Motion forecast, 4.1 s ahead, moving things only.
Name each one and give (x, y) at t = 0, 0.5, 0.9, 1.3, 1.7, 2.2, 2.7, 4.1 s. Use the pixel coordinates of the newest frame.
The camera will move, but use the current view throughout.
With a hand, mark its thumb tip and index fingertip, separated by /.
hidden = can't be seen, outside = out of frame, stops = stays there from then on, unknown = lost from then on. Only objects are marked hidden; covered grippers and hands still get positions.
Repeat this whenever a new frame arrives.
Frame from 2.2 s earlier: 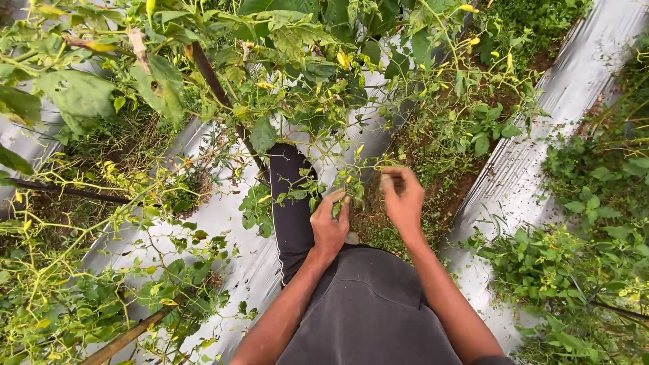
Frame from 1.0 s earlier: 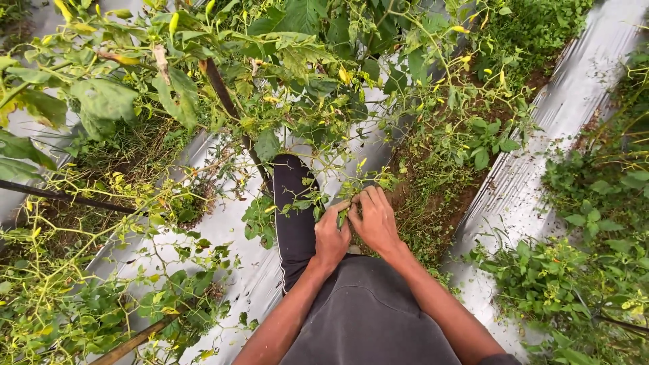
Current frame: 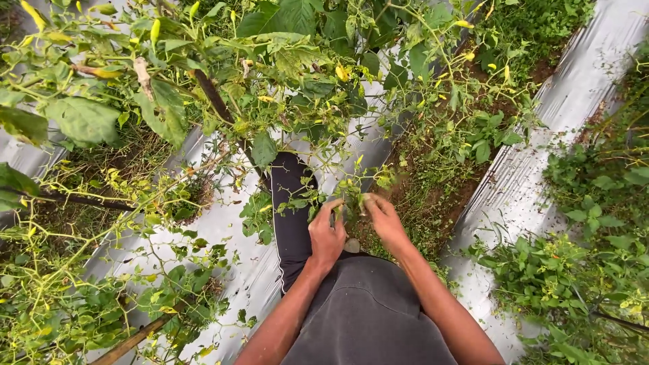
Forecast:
thin chili branch with small leaves: (350, 191) (330, 204) (308, 210) (306, 208) (302, 199) (305, 197) (309, 191) (303, 217)
chili branch with a red pepper: (309, 124) (309, 124) (309, 124) (309, 124) (309, 124) (309, 124) (309, 124) (294, 132)
left hand: (339, 211)/(341, 197) (331, 213)/(331, 207) (308, 192)/(287, 182) (298, 205)/(292, 200) (298, 205)/(291, 203) (297, 201)/(289, 199) (298, 197)/(291, 196) (287, 151)/(267, 140)
right hand: (370, 199)/(361, 200) (337, 197)/(340, 184) (308, 238)/(312, 232) (322, 186)/(320, 185) (305, 178)/(308, 177) (309, 181)/(312, 180) (321, 183)/(325, 181) (311, 214)/(301, 196)

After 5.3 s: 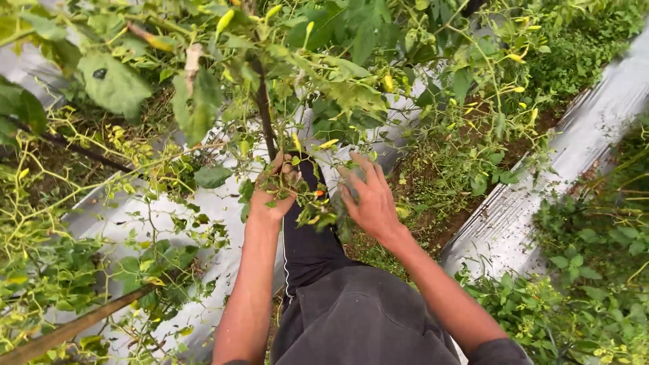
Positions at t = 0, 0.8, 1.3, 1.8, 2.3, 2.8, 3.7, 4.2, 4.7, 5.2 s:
right hand: (344, 185)/(339, 170) (305, 163)/(304, 161) (317, 161)/(315, 158) (335, 187)/(327, 176) (333, 198)/(331, 194) (327, 197)/(325, 193) (323, 200)/(313, 189) (331, 186)/(313, 180) (323, 194)/(316, 186) (317, 197)/(311, 196)

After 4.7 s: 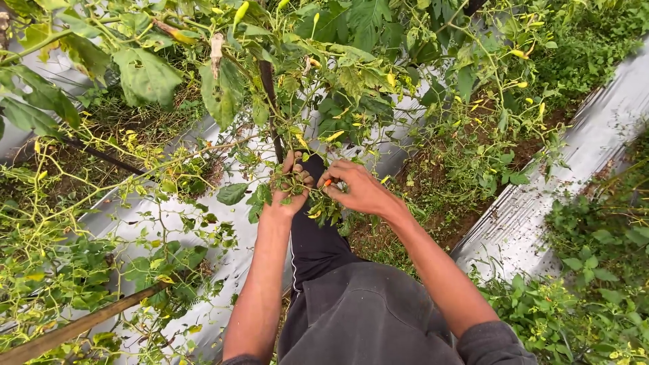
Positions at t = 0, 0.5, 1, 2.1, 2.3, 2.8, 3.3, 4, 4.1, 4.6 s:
thin chili branch with small leaves: hidden hidden hidden (339, 202) (344, 203) (347, 203) (348, 212) (355, 213) (357, 212) (362, 206)
chili branch with a red pepper: (309, 186) (311, 189) (312, 184) (342, 119) stops
left hand: (290, 154)/(298, 155) (292, 151)/(300, 154) (292, 150)/(299, 151) (343, 190)/(340, 188) (341, 192)/(340, 188) (344, 194)/(338, 190) (346, 204)/(340, 198) (357, 201)/(348, 202) (363, 200)/(353, 202) (358, 202)/(353, 201)
right hand: (327, 191)/(320, 184) (321, 195)/(316, 194) (355, 179)/(370, 157) (355, 208)/(356, 191) (364, 203)/(365, 184) (356, 209)/(361, 199) (360, 211)/(362, 209) (361, 213)/(361, 211) (363, 212)/(363, 211) (368, 211)/(369, 209)

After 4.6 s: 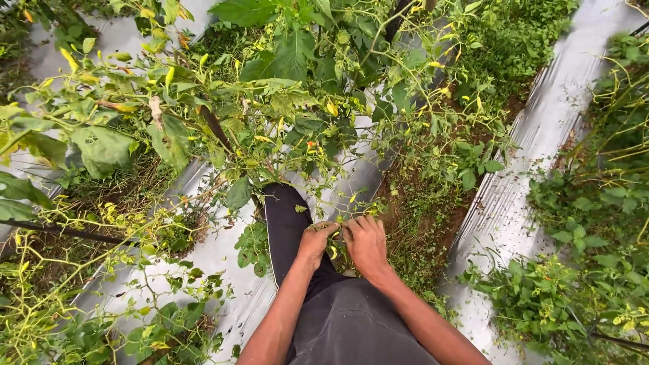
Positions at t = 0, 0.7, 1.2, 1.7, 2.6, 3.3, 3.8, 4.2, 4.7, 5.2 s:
thin chili branch with small leaves: (340, 227) (342, 223) (340, 226) (339, 231) (335, 234) (334, 233) (331, 236) (332, 239) (324, 231) hidden
left hand: (337, 224)/(333, 224) (341, 218)/(331, 223) (336, 218)/(323, 223) (334, 223)/(330, 222) (330, 231)/(325, 230) (332, 231)/(321, 230) (330, 233)/(322, 231) (329, 235)/(325, 233) (321, 225)/(313, 224) (303, 170)/(259, 175)
right hand: (345, 232)/(345, 229) (347, 228)/(347, 228) (352, 227)/(355, 221) (351, 226)/(355, 227) (349, 217)/(354, 216) (345, 211)/(340, 204) (349, 211)/(349, 215) (352, 202)/(351, 207) (324, 193)/(326, 190) (318, 228)/(319, 224)

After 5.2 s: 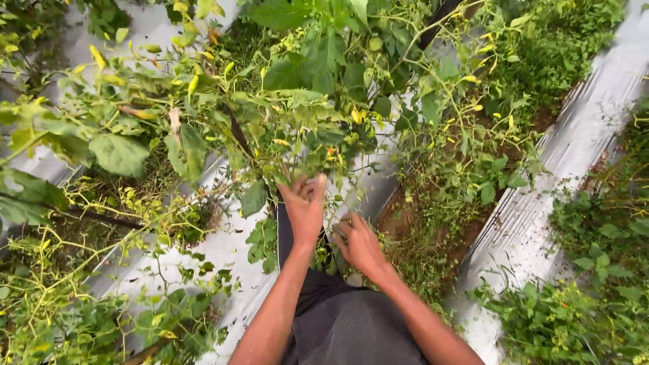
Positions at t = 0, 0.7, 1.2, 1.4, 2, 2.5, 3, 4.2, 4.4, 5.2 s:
chili branch with a red pepper: (316, 164) (314, 194) (313, 200) (316, 199) (309, 197) (310, 203) (302, 228) hidden hidden hidden
leafy chili branch with yellow peppers: (174, 122) (174, 122) (174, 122) (174, 122) (174, 122) (174, 122) (174, 122) (178, 159) (146, 135) (114, 225)
left hand: (324, 179)/(279, 179) (316, 199)/(302, 188) (320, 208)/(306, 196) (325, 209)/(309, 193) (319, 213)/(311, 203) (313, 210)/(301, 193) (260, 212)/(275, 213) (221, 161)/(210, 158) (178, 129)/(186, 130) (181, 195)/(166, 189)
right hand: (333, 237)/(334, 232) (343, 222)/(343, 221) (297, 216)/(302, 208) (305, 213)/(306, 209) (308, 210)/(303, 208) (368, 203)/(364, 198) (340, 224)/(340, 212) (289, 217)/(284, 206) (285, 220)/(283, 207) (231, 188)/(228, 166)

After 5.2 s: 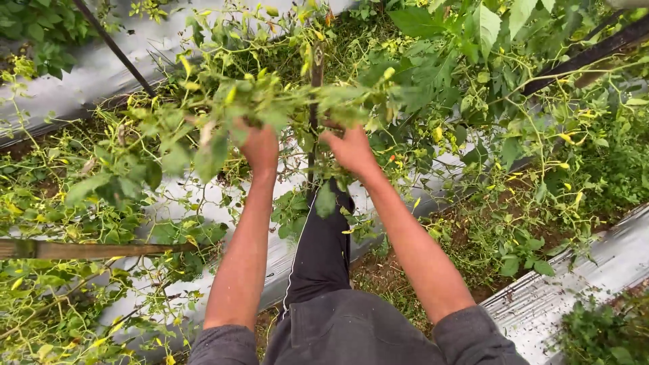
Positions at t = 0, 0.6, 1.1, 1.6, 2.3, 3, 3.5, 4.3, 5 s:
leafy chili branch with yellow peppers: (233, 117) (232, 194) (230, 214) (257, 224) (287, 222) (300, 229) (306, 216) (288, 208) (297, 210)
left hand: (268, 126)/(259, 117) (226, 165)/(239, 144) (239, 159)/(248, 154) (260, 176)/(268, 169) (301, 191)/(300, 189) (313, 192)/(310, 187) (322, 185)/(314, 184) (288, 177)/(283, 161) (303, 199)/(286, 167)
right hand: (318, 136)/(321, 118) (297, 70)/(295, 87) (297, 27)/(295, 50) (341, 234)/(355, 195) (362, 179)/(362, 176) (370, 186)/(372, 186) (426, 139)/(443, 118) (413, 216)/(403, 212) (391, 227)/(387, 218)

